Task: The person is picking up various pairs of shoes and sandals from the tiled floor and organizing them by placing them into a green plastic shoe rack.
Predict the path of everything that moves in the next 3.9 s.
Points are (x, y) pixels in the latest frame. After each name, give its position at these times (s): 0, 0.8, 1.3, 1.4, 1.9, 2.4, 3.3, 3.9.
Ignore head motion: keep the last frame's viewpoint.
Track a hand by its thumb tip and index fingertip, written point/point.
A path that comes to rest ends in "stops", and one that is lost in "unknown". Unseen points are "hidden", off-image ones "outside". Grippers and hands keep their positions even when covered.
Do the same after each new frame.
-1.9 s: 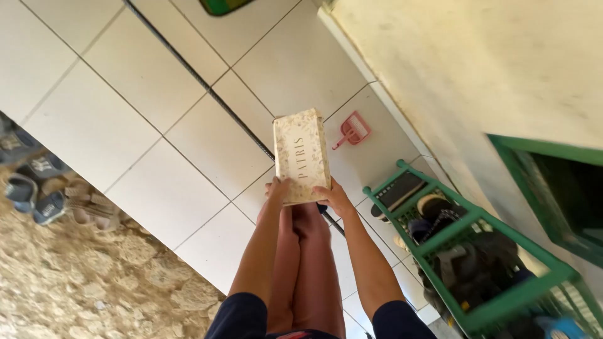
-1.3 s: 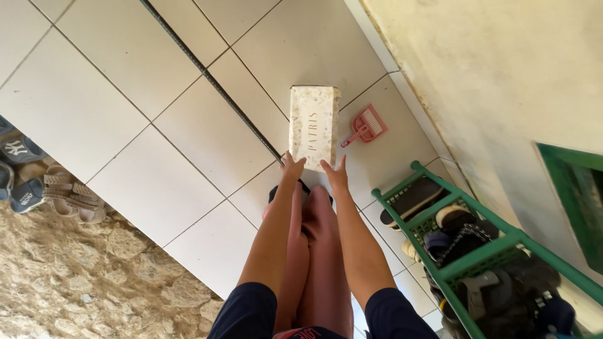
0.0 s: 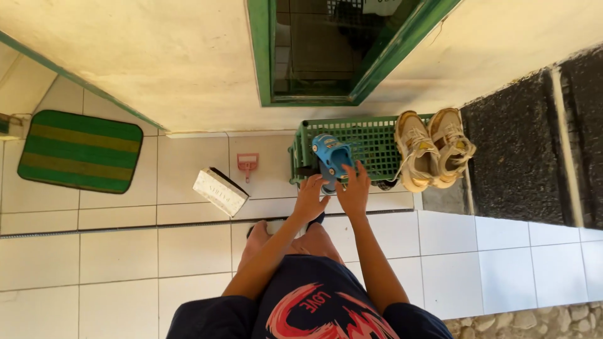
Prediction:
bright blue child's clog: (332, 154) (271, 117) (228, 177) (220, 180) (209, 156) (245, 161) stops
light blue sandal with black straps: (326, 177) (265, 145) (211, 191) (207, 193) (196, 174) (191, 182) stops
beige lace-up sneaker: (416, 151) (416, 151) (416, 151) (416, 151) (416, 151) (416, 151) (416, 151) (375, 125)
beige lace-up sneaker: (450, 147) (450, 147) (450, 147) (450, 147) (450, 147) (450, 147) (450, 147) (414, 121)
left hand: (329, 197)/(327, 182) (269, 151)/(266, 150) (209, 186)/(204, 185) (205, 189)/(197, 187) (218, 197)/(207, 185) (235, 189)/(230, 177) (354, 157)/(353, 150) (391, 164)/(394, 154)
right hand: (338, 183)/(344, 166) (284, 140)/(287, 127) (225, 188)/(233, 181) (218, 190)/(226, 184) (232, 202)/(226, 185) (230, 189)/(233, 178) (366, 148)/(366, 140) (411, 157)/(416, 143)

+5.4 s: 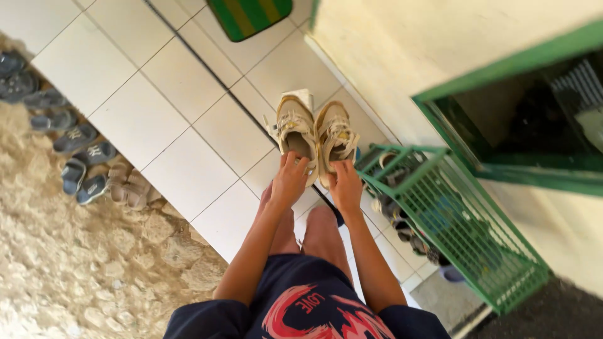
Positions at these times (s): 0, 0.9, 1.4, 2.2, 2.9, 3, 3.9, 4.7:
beige lace-up sneaker: (295, 135) (243, 178) (256, 164) stops
beige lace-up sneaker: (335, 139) (263, 173) (284, 158) stops
left hand: (307, 176)/(308, 163) (268, 211)/(261, 198) (298, 216)/(294, 204) (401, 254)/(410, 234) (439, 259)/(448, 257) (440, 258)/(447, 258) (449, 256)/(454, 256) (437, 292)/(454, 278)
right hand: (329, 174)/(331, 165) (278, 207)/(273, 199) (311, 217)/(310, 208) (430, 257)/(434, 245) (471, 302)/(483, 298) (469, 299)/(478, 299) (483, 297)/(496, 297) (462, 300)/(466, 296)

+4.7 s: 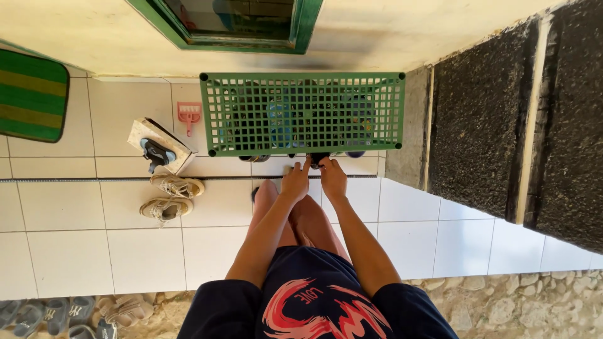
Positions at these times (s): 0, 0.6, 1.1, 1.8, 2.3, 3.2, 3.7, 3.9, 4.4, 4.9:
black studded flat shoe: (319, 159) (317, 159) (305, 169) (304, 173) (315, 188) (309, 200) (281, 197) (262, 200) (218, 197) (217, 180)
grey-purple child's clog: hidden hidden (332, 146) (325, 158) (326, 166) (319, 175) (275, 180) (252, 189) (209, 183) (172, 179)
navy clog with charms: (355, 153) (355, 153) (355, 153) (355, 153) (355, 153) (344, 167) (301, 184) (277, 187) (235, 179) (255, 187)
left hand: (306, 180)/(308, 158) (317, 190)/(315, 179) (322, 191)/(315, 181) (328, 173)/(328, 164) (335, 177)/(330, 176) (330, 193)/(325, 194) (281, 202)/(275, 201) (254, 216)/(246, 209) (196, 213)/(190, 200) (220, 221)/(215, 211)
right hand: (321, 169)/(321, 164) (324, 187)/(323, 182) (324, 183)/(321, 174) (334, 171)/(333, 166) (348, 176)/(348, 159) (340, 185)/(344, 181) (298, 213)/(301, 208) (272, 215)/(273, 208) (209, 208)/(208, 199) (226, 221)/(227, 208)

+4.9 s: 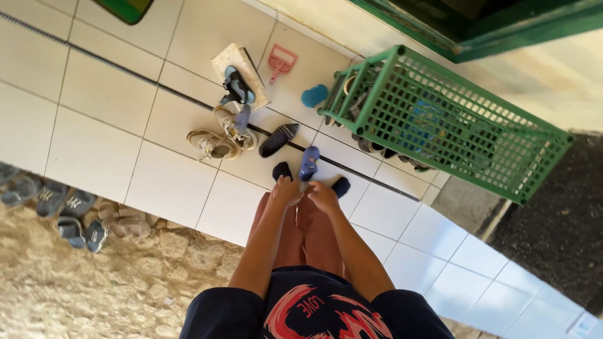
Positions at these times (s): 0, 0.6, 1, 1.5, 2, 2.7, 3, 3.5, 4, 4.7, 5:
black ankle boot: hidden (370, 149) (368, 150) (363, 161) (341, 166) (279, 132) (262, 130) stops
small dark grey shoe: hidden hidden hidden hidden hidden (326, 134) (326, 134) (326, 134) (324, 149) (302, 145) (348, 158)
left hand: (302, 192)/(297, 179) (366, 150)/(363, 152) (364, 153)/(358, 156) (361, 181)/(355, 182) (334, 207)/(324, 203) (274, 177)/(270, 170) (289, 170)/(289, 163) (306, 146)/(303, 133) (307, 158)/(311, 152) (298, 179)/(294, 167) (332, 191)/(330, 180)
right hand: (309, 195)/(311, 181) (367, 172)/(363, 165) (375, 164)/(371, 160) (369, 174)/(381, 168) (335, 204)/(345, 194) (278, 179)/(290, 163) (292, 177)/(296, 170) (312, 158)/(314, 149) (312, 162)/(315, 153) (303, 186)/(312, 176) (336, 194)/(340, 187)

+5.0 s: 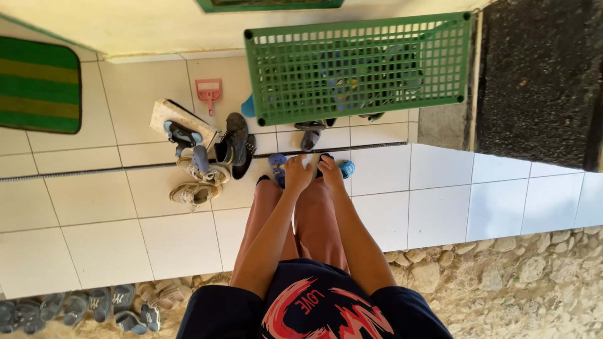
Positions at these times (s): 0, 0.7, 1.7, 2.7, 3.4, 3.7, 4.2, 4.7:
navy clog with charms: (337, 75) (337, 75) (339, 147) (335, 138) stops
black and grey sandal: hidden hidden hidden (343, 106) (349, 118) (347, 137) (321, 149) (311, 135)
left hand: (310, 163)/(305, 154) (361, 116)/(357, 111) (332, 174)/(325, 167) (343, 131)/(341, 116) (341, 125)/(340, 127) (339, 146)/(337, 150) (319, 169)/(312, 167) (329, 160)/(321, 155)
right hand: (319, 164)/(321, 155) (366, 130)/(366, 120) (339, 176)/(335, 172) (356, 125)/(355, 124) (358, 131)/(355, 135) (357, 152)/(355, 160) (331, 171)/(338, 166) (331, 170)/(338, 162)

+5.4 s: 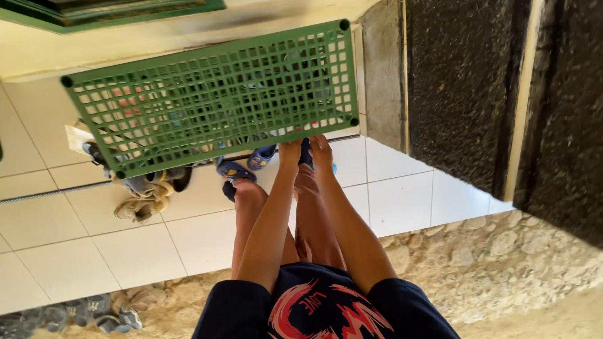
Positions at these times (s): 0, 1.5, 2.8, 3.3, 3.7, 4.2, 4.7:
grey-blue strapped sandal: hidden (283, 147) hidden hidden hidden (214, 154) (214, 154)
black sandal with light blue trim: hidden hidden (252, 112) (253, 109) (250, 158) (187, 188) (162, 175)
left hand: (300, 130)/(299, 128) (289, 166)/(285, 169) (266, 132)/(258, 119) (270, 137)/(256, 125) (257, 178)/(253, 168) (199, 216)/(197, 198) (187, 223)/(179, 207)
right hand: (312, 138)/(313, 129) (294, 166)/(299, 170) (267, 128)/(270, 119) (269, 131)/(268, 123) (270, 177)/(259, 166) (213, 210)/(202, 198) (202, 214)/(201, 196)

